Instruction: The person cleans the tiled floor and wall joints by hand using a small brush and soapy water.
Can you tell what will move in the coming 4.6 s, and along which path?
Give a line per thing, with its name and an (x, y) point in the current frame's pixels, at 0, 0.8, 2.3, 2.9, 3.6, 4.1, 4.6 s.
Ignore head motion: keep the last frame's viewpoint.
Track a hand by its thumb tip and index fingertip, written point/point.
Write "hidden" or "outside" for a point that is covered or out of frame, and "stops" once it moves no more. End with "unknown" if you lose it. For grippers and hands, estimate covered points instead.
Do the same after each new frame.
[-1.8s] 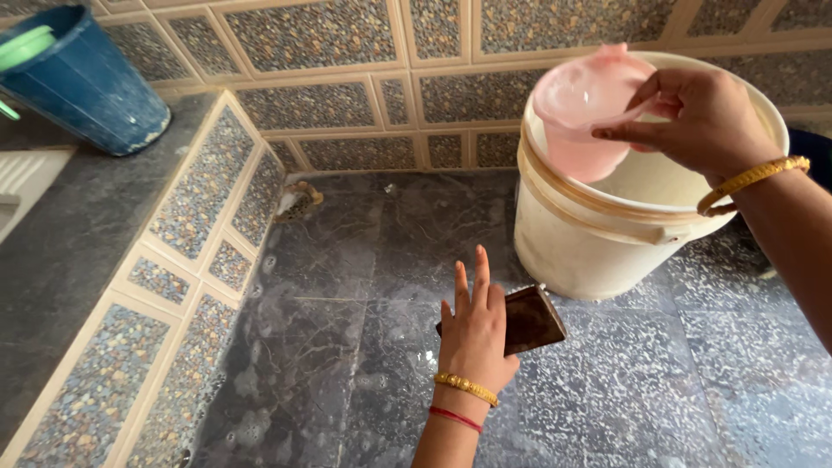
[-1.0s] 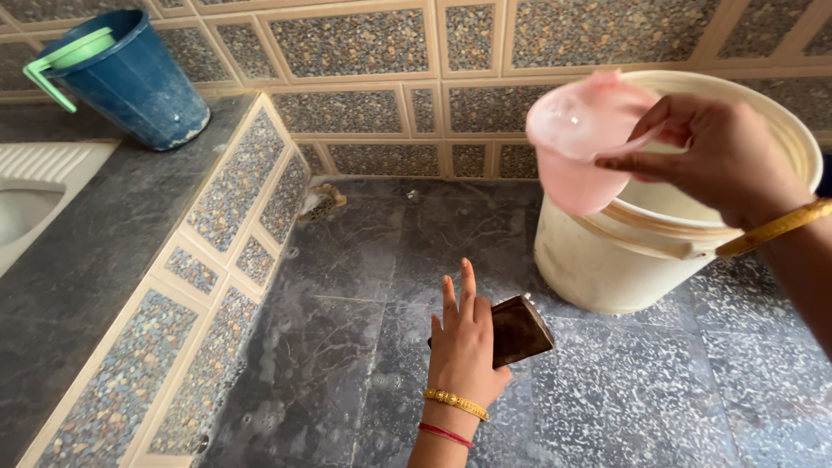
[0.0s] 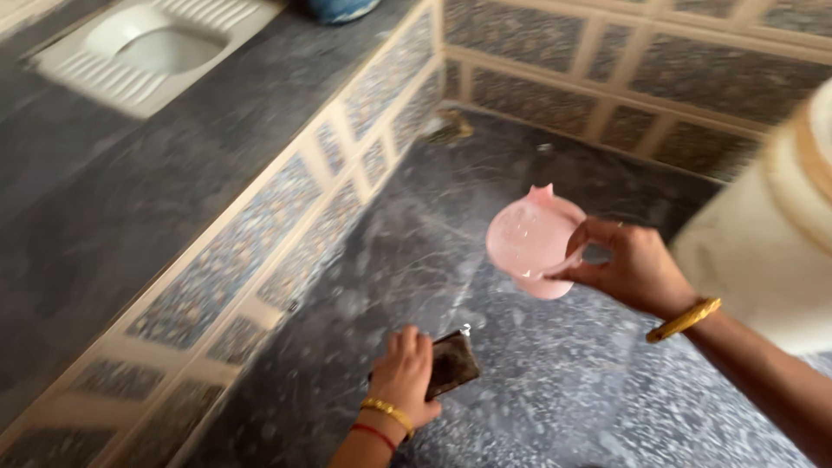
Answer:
pink plastic mug: (537, 242) (373, 384) (375, 348) stops
dark brown scrub brush: (439, 365) (329, 414) outside (263, 413) (284, 458) outside (192, 402)
left hand: (436, 404)/(425, 347) (358, 449)/(327, 404) outside (287, 412)/(264, 397) (299, 447)/(272, 431) outside/(251, 452) (211, 380)/(177, 422)
right hand: (556, 276)/(570, 255) (408, 403)/(415, 377) outside (303, 410)/(305, 367) (276, 439)/(265, 399) (335, 415)/(296, 398) (208, 402)/(210, 373)

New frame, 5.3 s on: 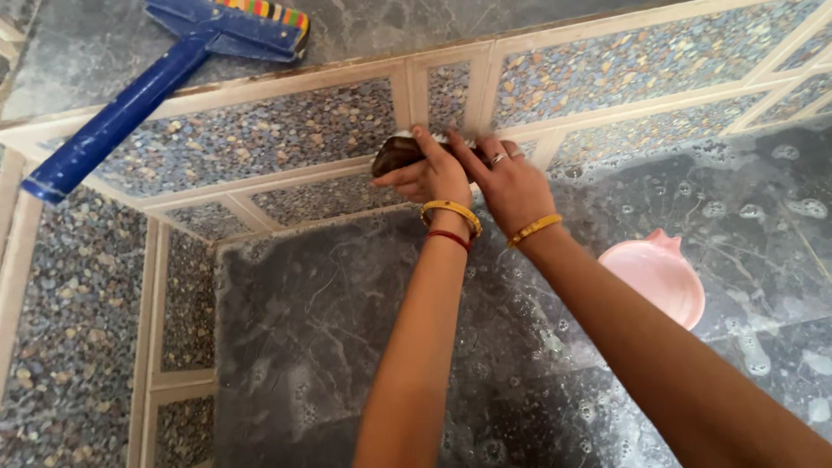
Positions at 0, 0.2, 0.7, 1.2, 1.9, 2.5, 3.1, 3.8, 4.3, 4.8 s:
dark brown scrub brush: (416, 153) (411, 123) (418, 110) (445, 146) (433, 163) (400, 190) (365, 199) (358, 176) (359, 213) (349, 207)
left hand: (417, 127)/(375, 182) (392, 109)/(316, 143) (398, 83)/(306, 112) (425, 131)/(360, 150) (416, 149)/(353, 171) (425, 179)/(354, 168) (382, 187)/(421, 169) (395, 175)/(436, 167) (396, 221)/(423, 209) (382, 215)/(416, 204)
right hand: (484, 173)/(452, 134) (468, 157)/(439, 121) (480, 129)/(436, 98) (501, 159)/(454, 132) (484, 173)/(448, 144) (462, 201)/(428, 163) (443, 191)/(413, 151) (446, 192)/(425, 136) (445, 195)/(422, 140) (455, 182)/(422, 132)

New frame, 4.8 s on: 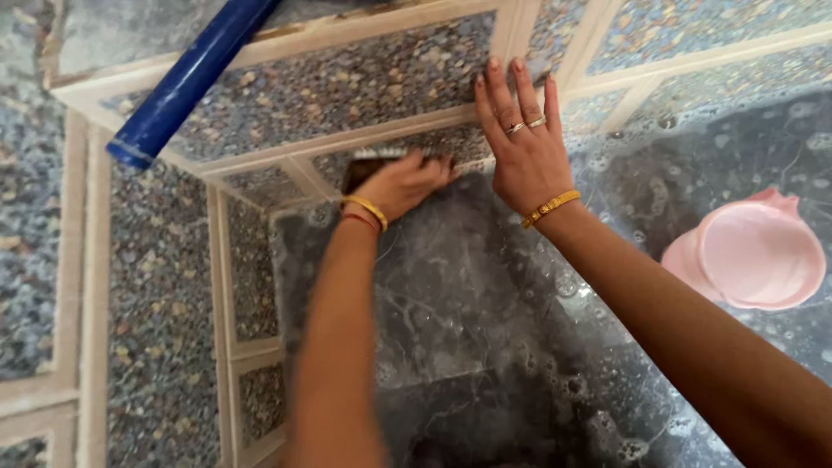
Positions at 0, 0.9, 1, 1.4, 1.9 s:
dark brown scrub brush: (387, 169) (306, 127) (273, 74) (311, 133) (286, 134)
blue long-handled wiper with multicolored edge: (214, 49) (214, 49) (213, 45) (212, 1) (212, 1)
left hand: (424, 178)/(462, 164) (346, 127)/(379, 95) (321, 74)/(328, 29) (343, 143)/(322, 104) (323, 116)/(247, 109)
right hand: (513, 138)/(480, 79) (427, 159)/(390, 89) (412, 137)/(374, 63) (403, 145)/(357, 80) (350, 135)/(285, 77)

